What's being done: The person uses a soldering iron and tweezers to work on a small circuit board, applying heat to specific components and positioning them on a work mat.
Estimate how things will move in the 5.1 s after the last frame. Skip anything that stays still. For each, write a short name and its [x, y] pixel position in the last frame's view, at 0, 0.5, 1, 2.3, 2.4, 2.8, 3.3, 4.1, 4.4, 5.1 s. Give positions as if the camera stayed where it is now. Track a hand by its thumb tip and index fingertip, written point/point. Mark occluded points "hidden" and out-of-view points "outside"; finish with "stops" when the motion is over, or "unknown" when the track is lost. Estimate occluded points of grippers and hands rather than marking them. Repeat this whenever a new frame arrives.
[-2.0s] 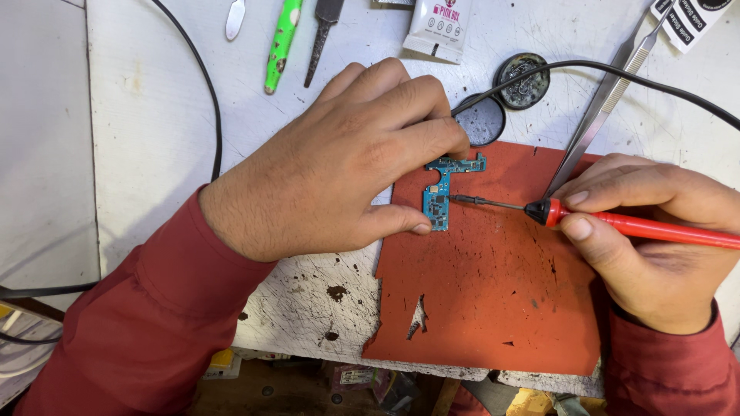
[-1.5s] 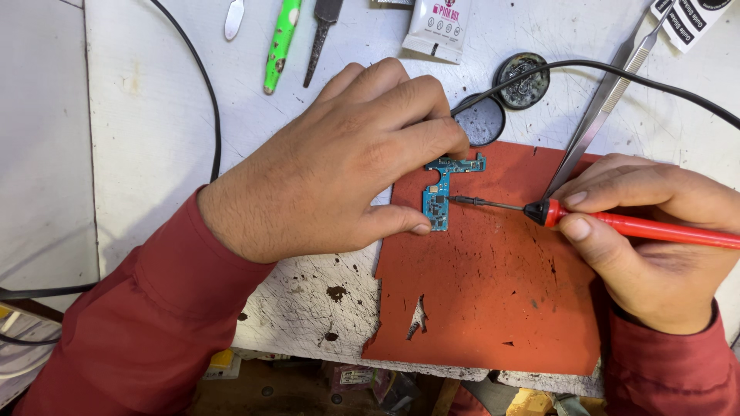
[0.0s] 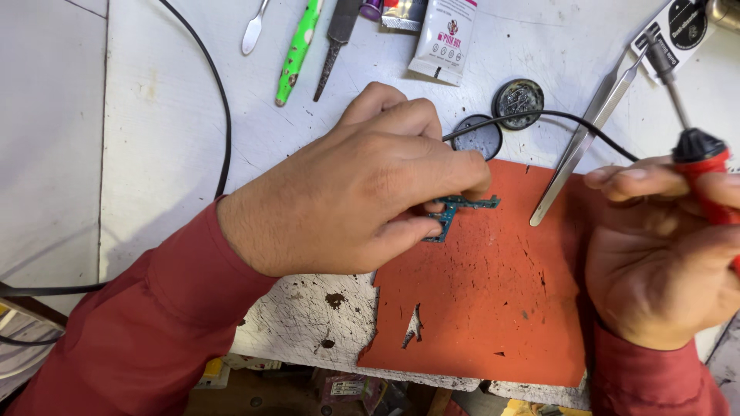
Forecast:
red soldering iron: [705, 168] outside [618, 219] [572, 192] [580, 182] [589, 181] [631, 177] outside outside outside
small blue circuit board: [450, 214] [462, 206] [462, 206] [457, 206] [465, 190] [469, 198] [479, 187] [546, 206] [546, 197] [545, 209]
left hand: [429, 230]/[472, 196] [484, 229]/[487, 220] [554, 99]/[509, 95] [523, 183]/[495, 159] [536, 185]/[506, 156] [529, 172]/[501, 154] [534, 174]/[506, 152] [526, 253]/[569, 204] [527, 233]/[571, 186] [523, 247]/[557, 184]
right hand: [620, 247]/[663, 207] [572, 254]/[716, 219] [539, 267]/[591, 235] [462, 263]/[542, 199] [469, 254]/[552, 179] [482, 254]/[565, 175] [490, 252]/[603, 173] [560, 276]/outside [552, 274]/outside [558, 284]/outside

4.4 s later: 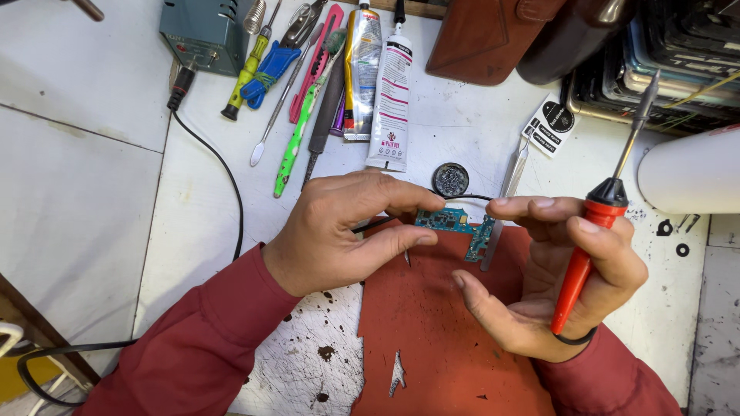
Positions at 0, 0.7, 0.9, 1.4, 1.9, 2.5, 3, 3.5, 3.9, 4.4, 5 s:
red soldering iron: [601, 216] [598, 211] [600, 212] [596, 214] [581, 211] [577, 218] [573, 220] [549, 212] [571, 215] [562, 210] [557, 207]
left hand: [428, 240]/[435, 204] [426, 248]/[428, 204] [426, 250]/[430, 207] [425, 248]/[431, 204] [428, 254]/[428, 210] [426, 252]/[432, 209] [427, 258]/[430, 217] [429, 267]/[432, 220] [425, 254]/[428, 213] [426, 255]/[425, 218] [424, 254]/[430, 205]
right hand: [465, 273]/[570, 222] [471, 280]/[583, 225] [471, 282]/[582, 227] [472, 275]/[567, 226] [472, 272]/[556, 218] [468, 276]/[549, 224] [469, 279]/[549, 226] [463, 274]/[525, 216] [469, 275]/[545, 219] [474, 277]/[548, 219] [470, 271]/[535, 209]

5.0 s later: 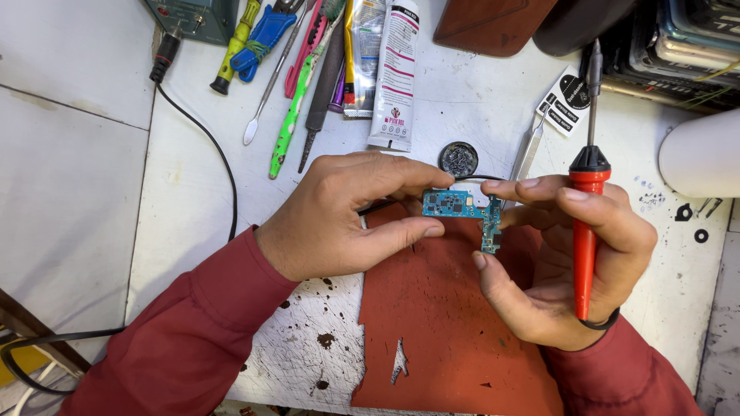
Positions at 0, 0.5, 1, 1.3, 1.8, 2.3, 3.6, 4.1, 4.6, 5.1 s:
red soldering iron: [589, 186] [586, 184] [587, 181] [588, 178] [593, 177] [594, 181] outside outside outside outside
small blue circuit board: [465, 211] [463, 212] [462, 210] [462, 208] [459, 205] [463, 205] [603, 188] [610, 195] [623, 201] [585, 205]
left hand: [435, 235]/[444, 182] [436, 234]/[444, 188] [437, 231]/[444, 187] [435, 228]/[446, 181] [433, 219]/[444, 176] [435, 220]/[443, 177] [441, 110]/[448, 105] [482, 109]/[472, 116] outside [445, 89]/[425, 138]
right hand: [483, 254]/[565, 189] [480, 253]/[564, 188] [479, 251]/[566, 185] [479, 251]/[569, 183] [476, 251]/[571, 184] [475, 250]/[579, 190] [551, 234]/outside [561, 236]/outside [574, 240]/outside [551, 252]/outside

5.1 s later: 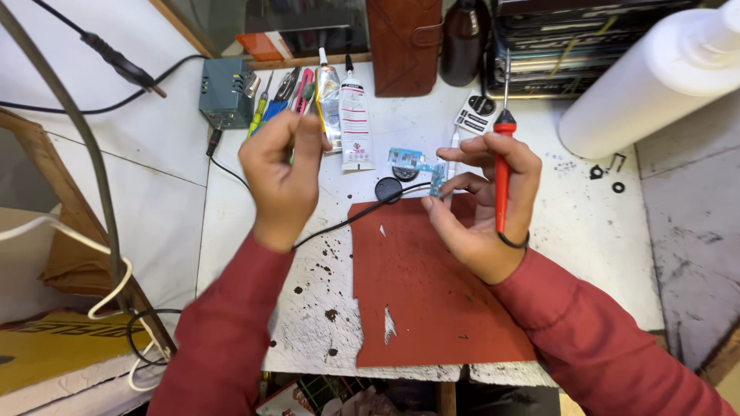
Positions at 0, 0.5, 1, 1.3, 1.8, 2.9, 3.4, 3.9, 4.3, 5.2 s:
red soldering iron: [504, 139] [485, 144] [474, 143] [474, 144] [468, 145] [457, 148] [458, 163] [470, 116] [467, 108] [473, 107]
small blue circuit board: [420, 165] [407, 178] [394, 183] [395, 186] [395, 188] [390, 192] [390, 183] [420, 149] [371, 178] [373, 176]
left hand: [317, 131]/[326, 158] [391, 195]/[383, 147] [389, 198]/[383, 166] [387, 201]/[381, 170] [386, 203]/[380, 172] [385, 206]/[378, 175] [384, 199]/[379, 174] unknown
right hand: [431, 203]/[490, 145] [425, 215]/[472, 150] [422, 219]/[461, 146] [424, 217]/[463, 148] [422, 216]/[454, 147] [416, 221]/[441, 150] [416, 214]/[438, 148] [434, 187]/[461, 116] [431, 181]/[461, 115] [438, 182]/[465, 117]

